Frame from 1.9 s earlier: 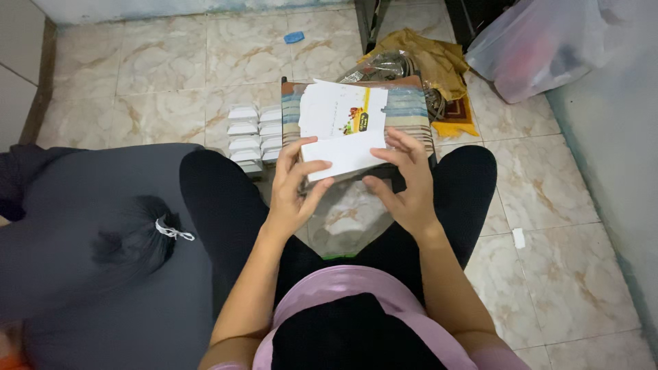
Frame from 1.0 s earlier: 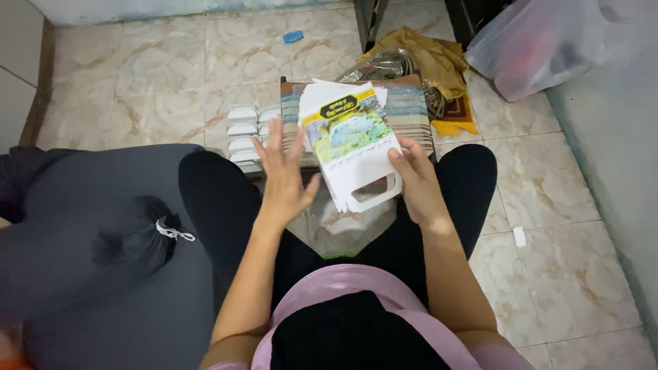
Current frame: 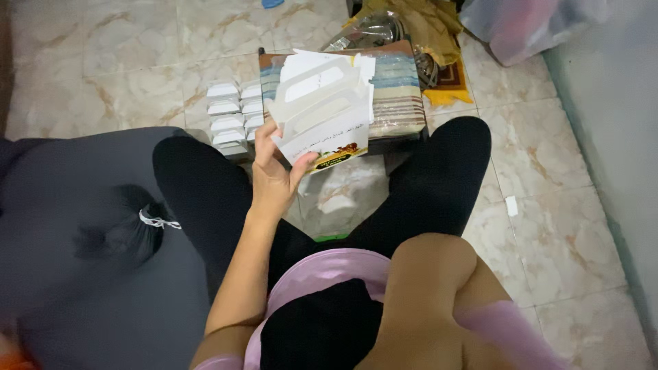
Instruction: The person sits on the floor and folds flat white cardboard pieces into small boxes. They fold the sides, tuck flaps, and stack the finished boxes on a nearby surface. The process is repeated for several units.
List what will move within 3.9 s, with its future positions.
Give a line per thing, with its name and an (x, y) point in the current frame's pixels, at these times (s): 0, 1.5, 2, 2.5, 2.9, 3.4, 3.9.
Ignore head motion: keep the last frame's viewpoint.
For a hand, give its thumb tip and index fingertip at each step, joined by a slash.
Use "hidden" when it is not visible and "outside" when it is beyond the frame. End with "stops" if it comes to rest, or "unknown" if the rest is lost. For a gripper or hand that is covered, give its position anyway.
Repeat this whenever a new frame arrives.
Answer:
white printed cardboard box with handle: (323, 121) (325, 133) (334, 164) (335, 161) (336, 161) (333, 159) (329, 158)
left hand: (317, 157)/(282, 127) (299, 150)/(291, 132) (313, 157)/(304, 124) (321, 164)/(307, 132) (307, 157)/(293, 138) (304, 152)/(295, 138) (306, 152)/(294, 138)
right hand: (381, 336)/(331, 304) (356, 152)/(361, 128) (355, 162)/(352, 136) (363, 145)/(379, 139) (364, 150)/(377, 136) (356, 151)/(359, 141) (350, 167)/(350, 141)

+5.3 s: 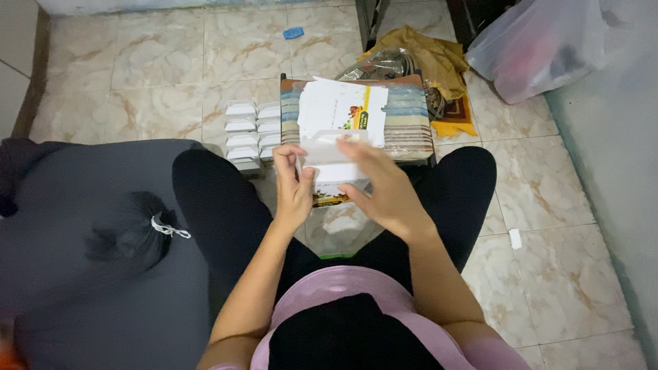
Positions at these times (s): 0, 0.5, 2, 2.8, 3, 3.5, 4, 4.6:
white printed cardboard box with handle: (333, 171) (312, 143) (345, 165) (351, 177) (352, 181) (340, 159) (341, 161) (340, 171)
left hand: (311, 164)/(300, 151) (300, 153)/(270, 140) (334, 179)/(315, 144) (350, 202)/(335, 159) (348, 207)/(337, 164) (338, 181)/(315, 144) (328, 179)/(308, 143) (324, 169)/(310, 141)
right hand: (344, 185)/(344, 146) (318, 201)/(345, 130) (370, 159)/(389, 129) (372, 174)/(375, 154) (373, 173)/(378, 159) (343, 183)/(357, 158) (373, 164)/(377, 133) (361, 172)/(364, 155)

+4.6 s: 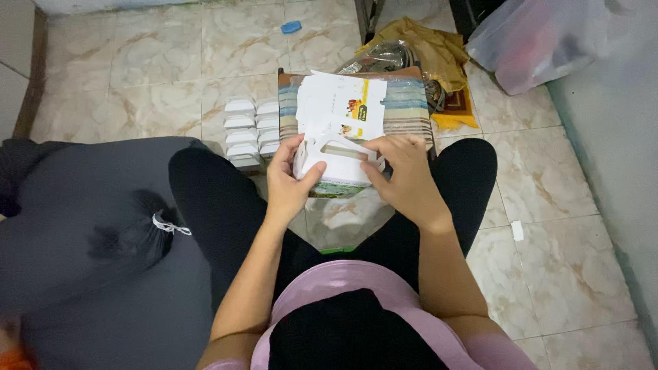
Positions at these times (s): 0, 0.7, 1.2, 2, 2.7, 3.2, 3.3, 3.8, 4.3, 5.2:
white printed cardboard box with handle: (340, 166) (339, 171) (334, 173) (339, 175) (340, 175) (341, 175) (341, 176) (338, 180) (337, 179) (340, 186)
left hand: (324, 165)/(310, 137) (336, 176)/(323, 146) (332, 172)/(316, 146) (319, 162)/(311, 146) (320, 163)/(311, 151) (322, 162)/(311, 150) (325, 163)/(314, 151) (336, 169)/(327, 159) (344, 175)/(332, 165) (336, 171)/(316, 148)
right hand: (361, 167)/(364, 150) (365, 165)/(363, 157) (349, 172)/(341, 161) (367, 164)/(379, 118) (375, 158)/(378, 147) (368, 159)/(373, 130) (358, 158)/(361, 132) (341, 160)/(344, 145) (338, 162)/(338, 158) (346, 161)/(349, 158)

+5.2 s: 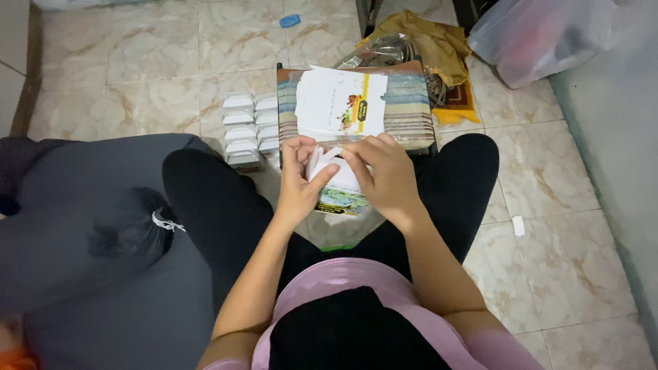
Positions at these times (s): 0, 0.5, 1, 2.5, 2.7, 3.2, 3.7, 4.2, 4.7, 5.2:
white printed cardboard box with handle: (339, 182) (345, 178) (344, 182) (342, 180) (341, 181) (348, 176) (341, 154) (318, 131) (337, 167) (342, 175)
left hand: (335, 166)/(315, 144) (347, 186)/(336, 150) (344, 182)/(320, 151) (331, 170)/(323, 152) (319, 162)/(325, 151) (333, 165)/(333, 155) (339, 173)/(324, 139) (342, 172)/(336, 154) (327, 158)/(311, 123) (320, 155)/(321, 146)
right hand: (345, 156)/(348, 153) (359, 150)/(361, 148) (352, 156)/(351, 153) (347, 160)/(349, 157) (349, 157)/(353, 154) (357, 152)/(362, 149) (367, 143)/(370, 130) (367, 137)/(367, 136) (364, 147)/(367, 145) (351, 151)/(348, 140)

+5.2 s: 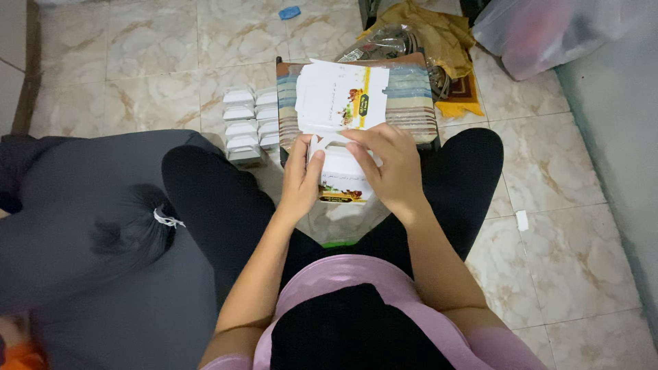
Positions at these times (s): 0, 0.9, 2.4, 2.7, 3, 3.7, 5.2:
white printed cardboard box with handle: hidden hidden hidden hidden hidden (309, 121) (342, 111)
left hand: (320, 151)/(321, 142) (329, 157)/(319, 141) (328, 177)/(315, 133) (311, 177)/(305, 133) (249, 113)/(235, 79) (304, 110)/(301, 96) (338, 113)/(329, 90)
right hand: (351, 146)/(348, 135) (348, 146)/(345, 137) (352, 148)/(352, 138) (337, 148)/(337, 144) (309, 130)/(309, 126) (324, 118)/(326, 121) (323, 131)/(339, 119)

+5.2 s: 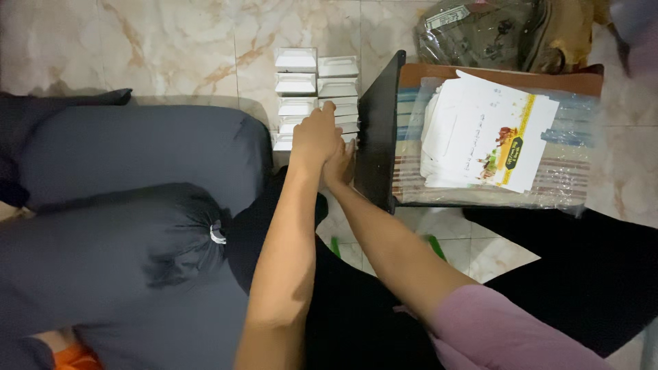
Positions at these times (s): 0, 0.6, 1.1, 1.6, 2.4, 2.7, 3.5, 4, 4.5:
white printed cardboard box with handle: (347, 138) (276, 154) stops
flat white printed cardboard box blank: (497, 132) (497, 132) (497, 132) (339, 121) (357, 99) (343, 113) (357, 133) (370, 156) (377, 160)
left hand: (340, 131)/(330, 108) (319, 140)/(311, 114) (293, 129)/(295, 118) (318, 160)/(306, 141) (315, 145)/(290, 138) (314, 137)/(314, 131) (384, 197)/(313, 96) (368, 246)/(336, 116) (367, 251)/(352, 125)
right hand: (324, 146)/(340, 134) (301, 154)/(313, 138) (359, 167)/(355, 161) (357, 141)/(388, 116) (387, 138)/(396, 129) (396, 150)/(425, 133) (356, 188)/(360, 162) (369, 246)/(392, 132) (369, 250)/(408, 134)

